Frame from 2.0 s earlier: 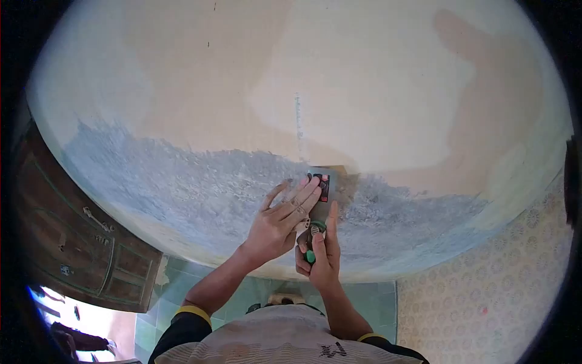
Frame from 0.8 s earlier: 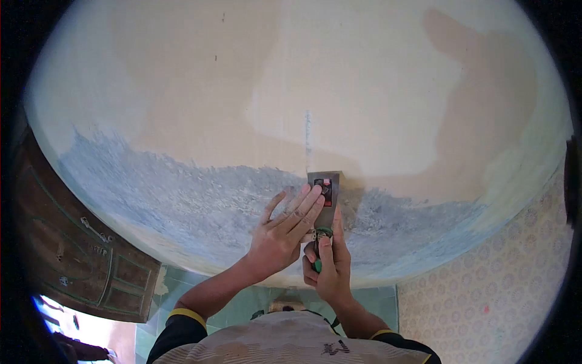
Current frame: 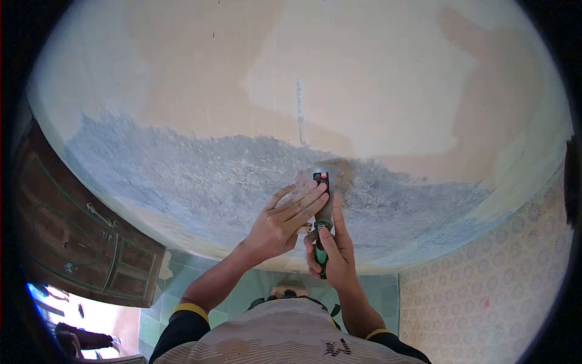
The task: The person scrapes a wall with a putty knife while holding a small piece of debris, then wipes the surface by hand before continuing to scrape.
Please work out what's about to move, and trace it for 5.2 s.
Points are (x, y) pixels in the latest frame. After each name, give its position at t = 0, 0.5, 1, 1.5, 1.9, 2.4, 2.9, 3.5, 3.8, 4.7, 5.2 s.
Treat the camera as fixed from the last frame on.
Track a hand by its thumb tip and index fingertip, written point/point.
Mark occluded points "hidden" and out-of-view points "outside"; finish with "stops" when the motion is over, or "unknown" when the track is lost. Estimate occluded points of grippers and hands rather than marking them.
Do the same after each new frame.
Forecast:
putty knife with green and black handle: (323, 217) (302, 198) (301, 197) (294, 189) (298, 190) (295, 178) (302, 196) (304, 198) (305, 197) (308, 190) (307, 191)
small whitish rolled scrap: (307, 226) (290, 214) (288, 207) (280, 196) (283, 197) (276, 185) (288, 203) (292, 201) (296, 199) (297, 195) (297, 194)
left hand: (303, 222)/(324, 196) (288, 208)/(305, 177) (301, 194)/(300, 179) (296, 185)/(295, 172) (306, 195)/(298, 173) (293, 170)/(297, 158) (304, 189)/(302, 177) (307, 193)/(307, 179) (308, 191)/(307, 177) (308, 183)/(309, 171) (309, 186)/(308, 171)
right hand: (325, 229)/(334, 197) (310, 207)/(313, 178) (306, 205)/(314, 176) (300, 194)/(303, 166) (305, 199)/(309, 169) (301, 185)/(305, 155) (309, 198)/(310, 170) (308, 202)/(311, 175) (310, 202)/(312, 175) (313, 194)/(310, 167) (312, 197)/(310, 169)

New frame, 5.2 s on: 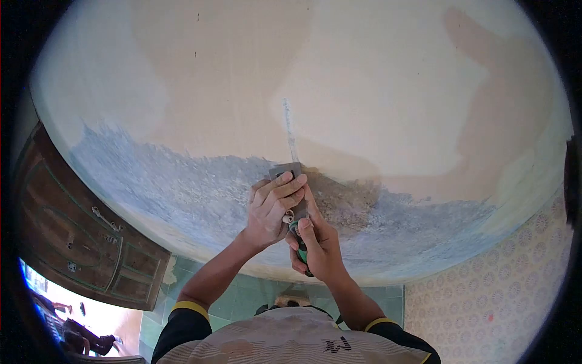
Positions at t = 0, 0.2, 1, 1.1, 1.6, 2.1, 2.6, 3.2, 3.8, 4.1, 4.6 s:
putty knife with green and black handle: (299, 214) (296, 211) (297, 213) (294, 209) (298, 207) (300, 215) (307, 247) (292, 274) (296, 257) (278, 252) (292, 258)
small whitish rolled scrap: (288, 217) (285, 211) (286, 210) (283, 204) (288, 202) (290, 209) (294, 243) (270, 274) (245, 275) (267, 270) (263, 257)
left hand: (302, 208)/(301, 194) (300, 202)/(299, 190) (301, 205)/(301, 194) (298, 199)/(297, 187) (299, 195)/(301, 184) (303, 203)/(301, 191) (295, 236)/(300, 231) (266, 272)/(277, 260) (252, 268)/(253, 261) (270, 260)/(274, 243) (271, 248)/(276, 236)

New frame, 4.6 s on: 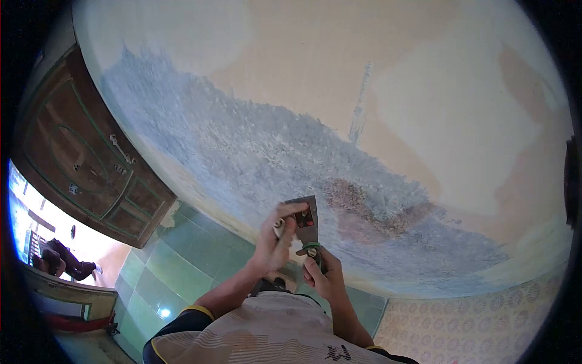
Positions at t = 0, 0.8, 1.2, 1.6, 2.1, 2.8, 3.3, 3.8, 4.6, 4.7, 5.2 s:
putty knife with green and black handle: (309, 238) (293, 245) (278, 242) (301, 217) (325, 193) (325, 195) (330, 187) (332, 186) (329, 193) (330, 185) (330, 192)
small whitish rolled scrap: (279, 227) (261, 230) (251, 223) (267, 209) (303, 169) (307, 167) (311, 157) (312, 156) (308, 168) (308, 156) (307, 160)
left hand: (291, 221)/(300, 210) (285, 227)/(283, 235) (272, 223)/(274, 224) (290, 209)/(297, 213) (328, 164)/(317, 180) (329, 158)/(319, 177) (335, 149)/(319, 175) (334, 146)/(320, 174) (329, 155)/(317, 182) (328, 147)/(315, 175) (331, 148)/(316, 179)
right hand: (307, 256)/(298, 253) (306, 253)/(285, 267) (290, 256)/(273, 271) (295, 237)/(295, 236) (306, 225)/(338, 203) (311, 223)/(339, 196) (316, 215)/(346, 188) (320, 217)/(346, 190) (319, 219)/(345, 192) (318, 215)/(344, 186) (320, 221)/(341, 193)

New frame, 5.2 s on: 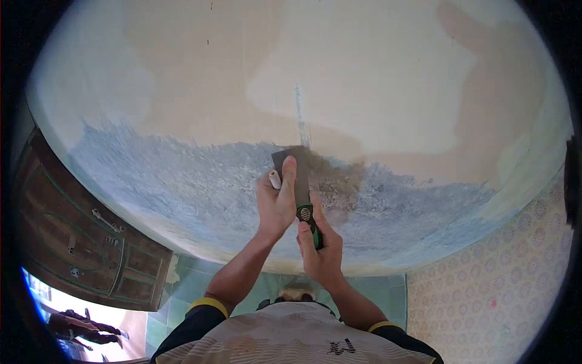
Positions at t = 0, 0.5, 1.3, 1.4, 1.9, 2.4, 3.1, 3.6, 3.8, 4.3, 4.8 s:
putty knife with green and black handle: (303, 198) (305, 203) (303, 202) (302, 190) (304, 197) (308, 200) (309, 197) (316, 203) (314, 197) (316, 184) (318, 187)
small whitish rolled scrap: (275, 179) (280, 186) (277, 184) (273, 171) (278, 179) (283, 182) (281, 176) (291, 184) (288, 177) (284, 164) (288, 166)
left hand: (290, 162)/(287, 192) (293, 163)/(288, 194) (290, 163)/(287, 193) (286, 151)/(284, 183) (289, 153)/(285, 186) (294, 159)/(291, 191) (299, 153)/(298, 185) (305, 161)/(302, 193) (302, 157)/(302, 188) (299, 139)/(302, 172) (304, 146)/(299, 179)
right hand: (303, 225)/(312, 196) (306, 225)/(318, 195) (304, 224)/(315, 194) (302, 217)/(313, 187) (305, 222)/(314, 191) (308, 224)/(320, 194) (312, 223)/(318, 194) (317, 225)/(324, 198) (315, 223)/(324, 194) (318, 211)/(325, 180) (322, 215)/(327, 183)

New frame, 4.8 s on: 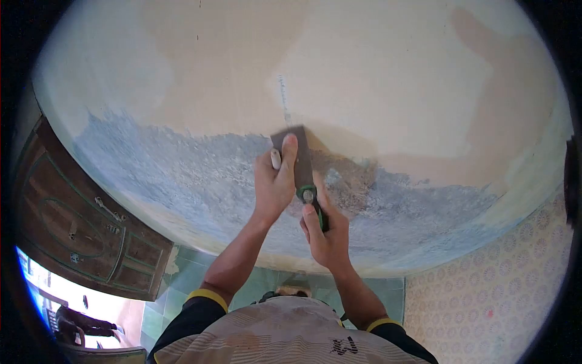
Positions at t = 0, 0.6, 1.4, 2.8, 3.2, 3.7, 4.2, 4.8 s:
putty knife with green and black handle: (305, 180) (301, 245) (292, 238) (291, 233) (295, 200) (295, 194) stops
small whitish rolled scrap: (276, 158) (266, 227) (246, 222) (251, 217) (273, 197) (271, 185) stops
left hand: (291, 138)/(287, 171) (280, 219)/(283, 234) (271, 212)/(273, 221) (276, 212)/(273, 217) (288, 180)/(290, 200) (285, 170)/(289, 193) stops
right hand: (307, 209)/(315, 177) (305, 264)/(310, 241) (295, 262)/(306, 234) (291, 254)/(299, 230) (296, 226)/(304, 199) (298, 219)/(306, 189) stops

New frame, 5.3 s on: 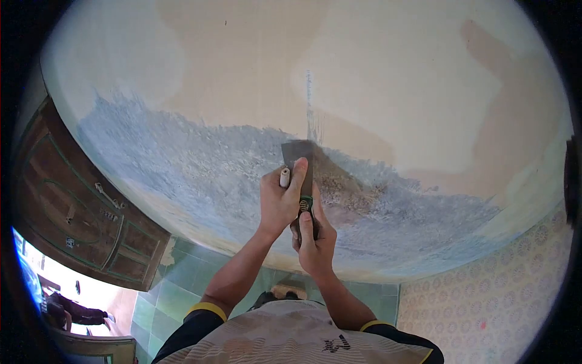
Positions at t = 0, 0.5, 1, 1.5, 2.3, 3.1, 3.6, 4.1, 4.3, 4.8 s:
putty knife with green and black handle: (305, 191) (313, 196) (312, 200) (315, 199) (320, 189) (319, 196) (317, 196) (316, 189) (318, 195) (319, 190)
small whitish rolled scrap: (285, 177) (294, 183) (292, 185) (296, 183) (298, 171) (298, 180) (295, 176) (293, 166) (303, 197) (303, 185)
left hand: (302, 163)/(296, 187) (311, 165)/(303, 188) (311, 168)/(305, 191) (315, 166)/(309, 189) (317, 153)/(315, 176) (317, 157)/(310, 182) (316, 160)/(314, 186) (316, 149)/(316, 177) (321, 181)/(322, 198) (319, 169)/(319, 195)
right hand: (306, 214)/(314, 188) (314, 214)/(321, 189) (315, 218)/(322, 195) (318, 217)/(324, 194) (321, 209)/(328, 184) (325, 211)/(329, 186) (321, 217)/(330, 188) (322, 206)/(325, 178) stops

